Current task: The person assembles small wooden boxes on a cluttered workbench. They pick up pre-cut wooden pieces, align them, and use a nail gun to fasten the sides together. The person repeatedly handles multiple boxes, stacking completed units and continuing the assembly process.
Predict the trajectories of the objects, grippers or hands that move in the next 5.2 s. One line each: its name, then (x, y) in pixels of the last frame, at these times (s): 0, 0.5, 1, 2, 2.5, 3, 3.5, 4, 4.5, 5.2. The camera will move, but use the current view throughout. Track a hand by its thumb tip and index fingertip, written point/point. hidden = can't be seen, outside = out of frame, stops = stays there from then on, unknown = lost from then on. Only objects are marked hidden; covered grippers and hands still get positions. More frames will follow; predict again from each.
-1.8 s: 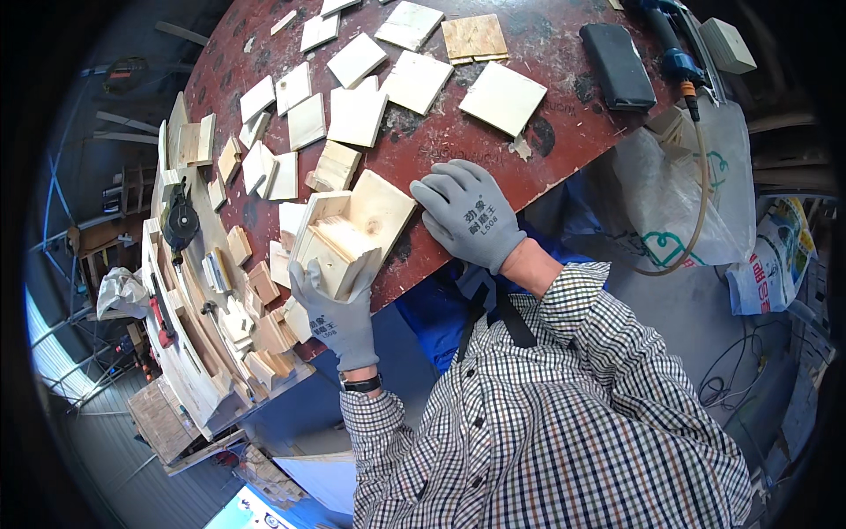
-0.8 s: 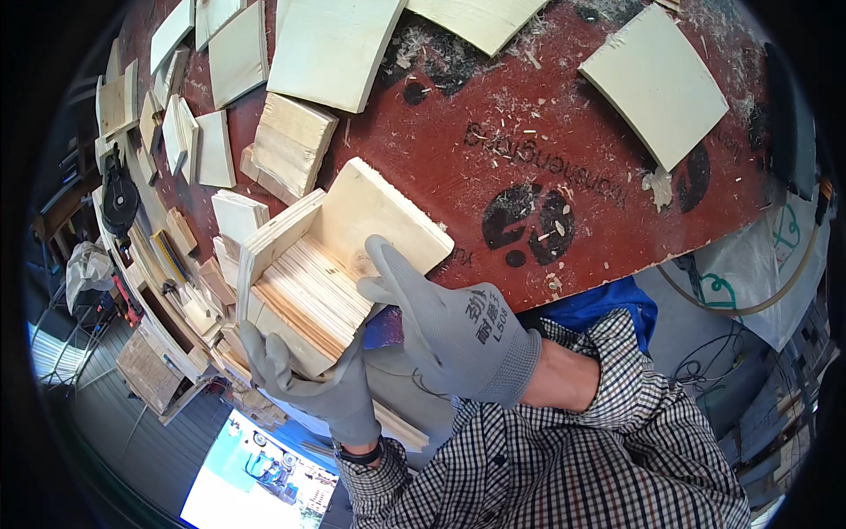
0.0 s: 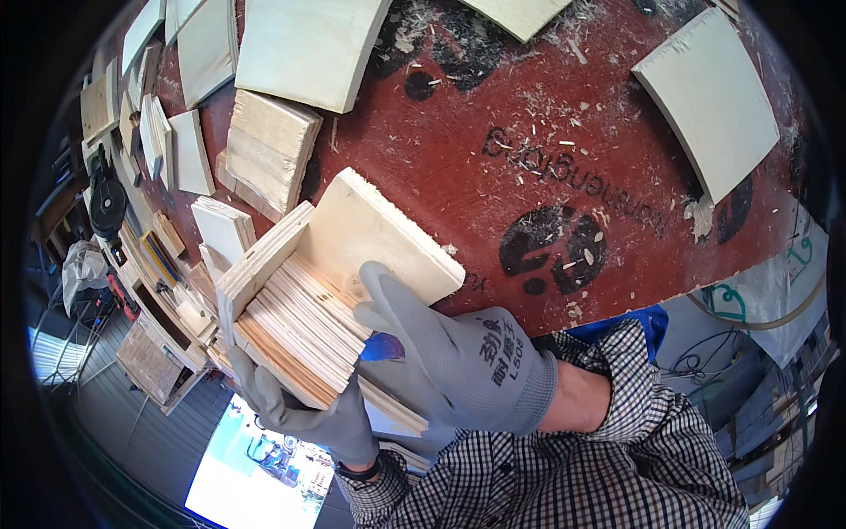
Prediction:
wooden corner box assembly: (333, 271) (332, 274) (331, 273) (327, 271) (322, 265) (304, 265) (304, 258) (303, 249) (318, 236) (325, 222)
plywood square with dark knots: (275, 370) (275, 371) (276, 368) (275, 367) (283, 339) (285, 338) (274, 336) (272, 379) (631, 297) (612, 263)
left hand: (347, 342)/(280, 344) (351, 347)/(267, 359) (350, 354)/(265, 354) (340, 353)/(259, 364) (345, 326)/(271, 344) (351, 296)/(274, 296) (359, 273)/(272, 262) (356, 267)/(258, 258) (357, 279)/(324, 263) (367, 270)/(327, 253)
right hand: (404, 369)/(380, 285) (408, 368)/(383, 293) (400, 377)/(382, 281) (397, 369)/(363, 329) (407, 337)/(369, 301) (332, 318)/(347, 260) (313, 311)/(355, 252) (330, 281)/(356, 244) (673, 202)/(654, 193) (687, 143)/(715, 84)

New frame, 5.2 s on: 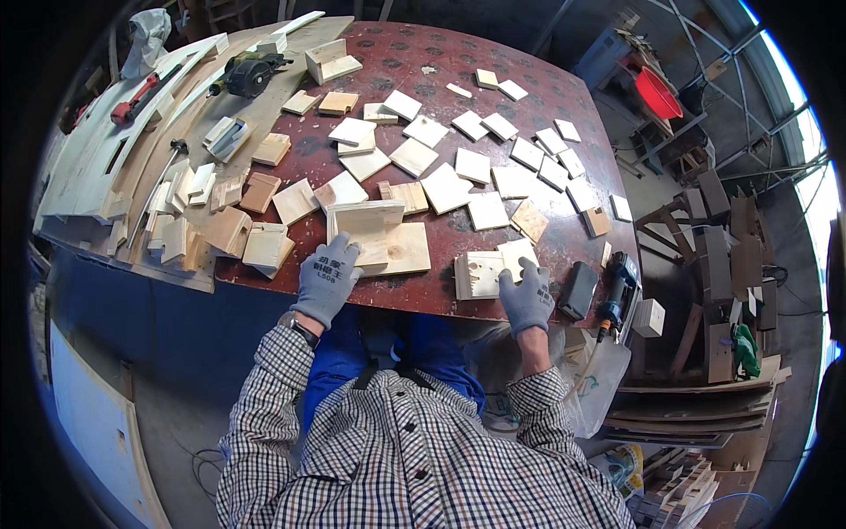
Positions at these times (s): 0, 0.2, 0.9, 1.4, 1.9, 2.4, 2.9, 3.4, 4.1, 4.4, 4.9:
wooden corner box assembly: (374, 238) (371, 235) (369, 240) (370, 237) (387, 232) (389, 234) (363, 240) (359, 241) (384, 219) (385, 219) (374, 231)
blue pneumatic nail gun: (620, 291) (620, 291) (620, 291) (620, 291) (619, 289) (618, 286) (618, 284) (614, 279) (602, 279) (589, 279) (534, 281)
left hand: (356, 274)/(353, 250) (351, 277)/(352, 238) (370, 274)/(337, 242) (370, 271)/(330, 234) (379, 263)/(340, 229) (381, 265)/(341, 234) (358, 271)/(321, 242) (360, 271)/(325, 242) (384, 261)/(343, 225) (389, 260)/(348, 225) (376, 261)/(344, 228)
right hand: (507, 272)/(522, 263) (401, 264)/(418, 232) (387, 275)/(394, 241) (387, 273)/(394, 241) (445, 264)/(445, 235) (573, 265)/(578, 259) (621, 299)/(624, 304) (618, 284)/(626, 282) (381, 248)/(383, 226) (375, 236)/(379, 226) (569, 265)/(559, 269)

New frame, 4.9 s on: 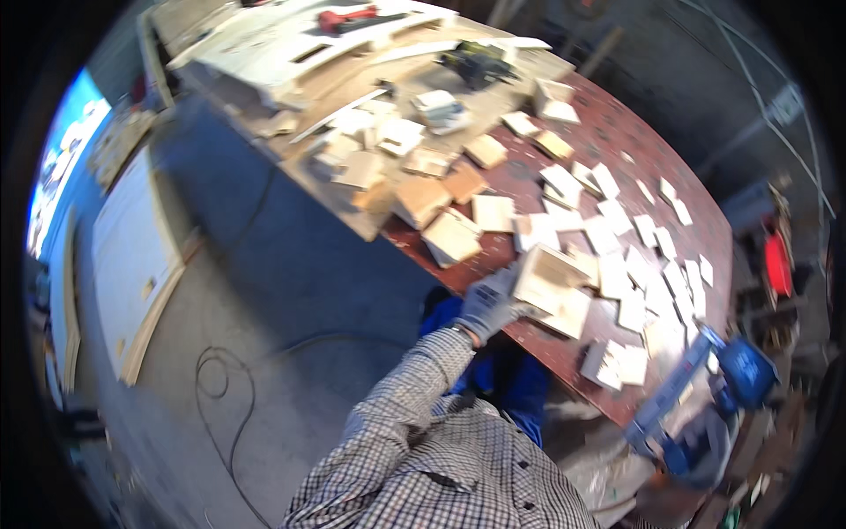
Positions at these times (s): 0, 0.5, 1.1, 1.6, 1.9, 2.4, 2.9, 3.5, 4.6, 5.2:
wooden corner box assembly: (553, 287) (545, 289) (545, 290) (545, 289) (543, 287) (534, 282) (531, 274) (545, 293) stops
blue pneumatic nail gun: (707, 403) (592, 324) (592, 324) (592, 322) (591, 321) (570, 328) (569, 329) (693, 428) (681, 436) (681, 436)
left hand: (540, 312)/(529, 267) (535, 315)/(520, 268) (537, 317)/(521, 269) (536, 317)/(519, 273) (533, 315)/(519, 270) (528, 315)/(518, 269) (523, 312)/(513, 269) (531, 315)/(517, 271) (521, 310)/(506, 271) (522, 310)/(507, 268)
right hand: (702, 401)/(694, 400) (583, 332)/(585, 335) (583, 328)/(582, 333) (581, 329)/(581, 335) (581, 327)/(577, 332) (561, 338)/(556, 338) (557, 341)/(555, 341) (681, 435)/(688, 432) (694, 441)/(710, 445) (585, 366)/(630, 365)

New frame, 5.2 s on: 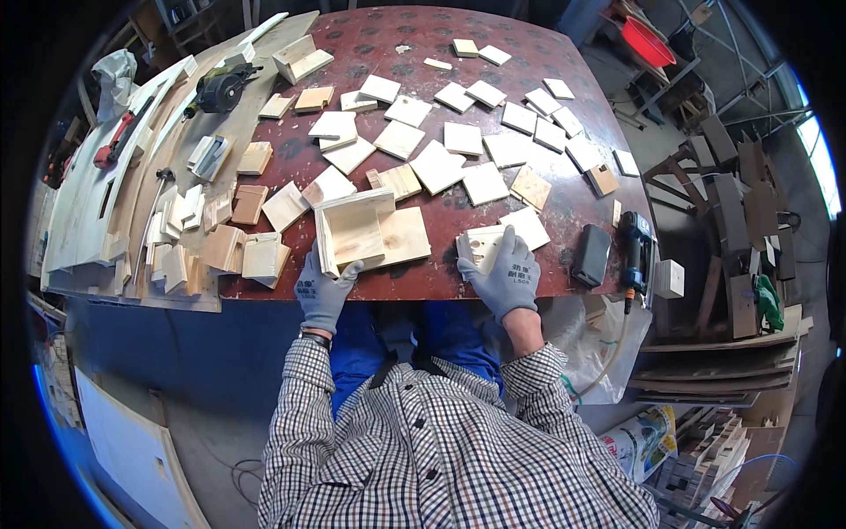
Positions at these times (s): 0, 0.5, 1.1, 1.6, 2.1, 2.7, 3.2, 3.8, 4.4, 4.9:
plywood square with dark knots: (486, 246) (485, 245) (386, 223) (380, 213) (482, 229) (501, 244) stops
pale plywood square: hidden hidden hidden hidden (376, 237) (354, 239) (353, 239) (354, 241) (350, 241) (344, 241)
right hand: (464, 265)/(514, 229) (467, 270)/(515, 224) (369, 254)/(422, 202) (360, 240)/(412, 199) (460, 252)/(511, 211) (366, 268)/(385, 235) (374, 263)/(386, 226) (380, 272)/(385, 220) (375, 274)/(383, 220) (558, 243)/(589, 225)

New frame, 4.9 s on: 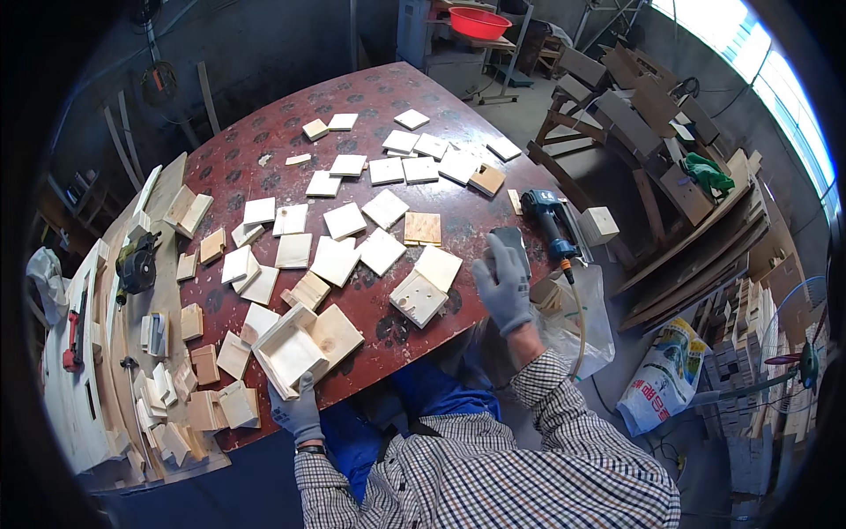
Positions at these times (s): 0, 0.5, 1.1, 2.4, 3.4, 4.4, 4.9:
wooden corner box assembly: (303, 348) (310, 345) (320, 339) (314, 337) (316, 338) (308, 340) (321, 336)
blue pneumatic nail gun: (553, 225) (553, 221) (600, 220) (319, 333) (326, 321) (326, 347) (425, 307)
pale plywood square: (296, 357) (303, 355) (310, 348) (312, 345) (313, 346) (307, 349) (313, 346)
left hand: (309, 372)/(274, 368) (317, 371)/(279, 366) (324, 363)/(283, 355) stops
right hand: (471, 267)/(491, 235) (549, 244)/(565, 224) (585, 224)/(590, 216) (317, 341)/(332, 339) (327, 340)/(336, 333) (332, 366)/(333, 359) (435, 303)/(429, 302)

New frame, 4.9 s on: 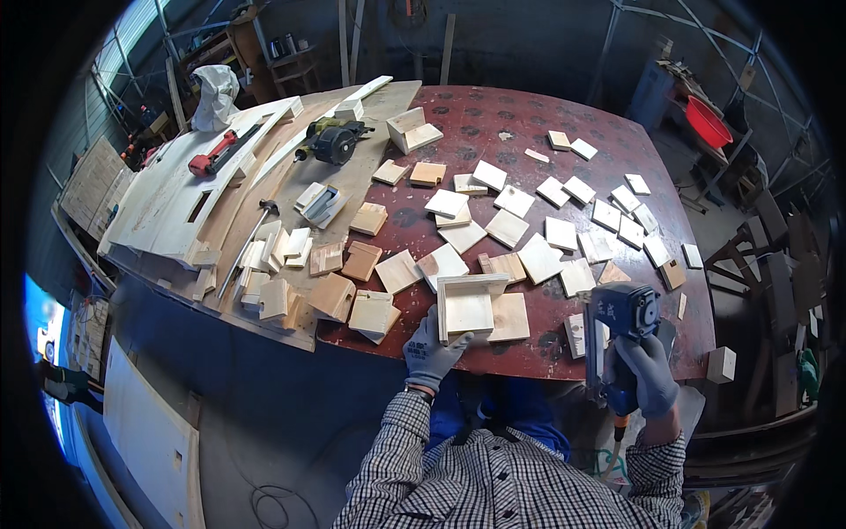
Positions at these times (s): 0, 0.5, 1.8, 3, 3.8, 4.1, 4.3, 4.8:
blue pneumatic nail gun: (619, 341) (709, 347) (684, 342) stops
plywood square with dark knots: (579, 335) (579, 335) (579, 335) (518, 364) (552, 345) (560, 341) stops
pale plywood square: hidden hidden hidden (475, 377) (437, 390) (449, 392) (481, 333) (466, 307)
left hand: (471, 335)/(439, 304) (476, 336)/(446, 308) (455, 334)/(424, 311) (438, 360)/(483, 350) (439, 392)/(439, 377) (453, 407)/(440, 374) (436, 368)/(430, 355) (468, 339)/(425, 298)
right hand: (622, 343)/(613, 340) (702, 353)/(718, 340) (648, 342)/(669, 329) (500, 404)/(536, 339) (537, 304)/(547, 288) (465, 387)/(460, 376) (496, 333)/(493, 340) (470, 317)/(494, 290)

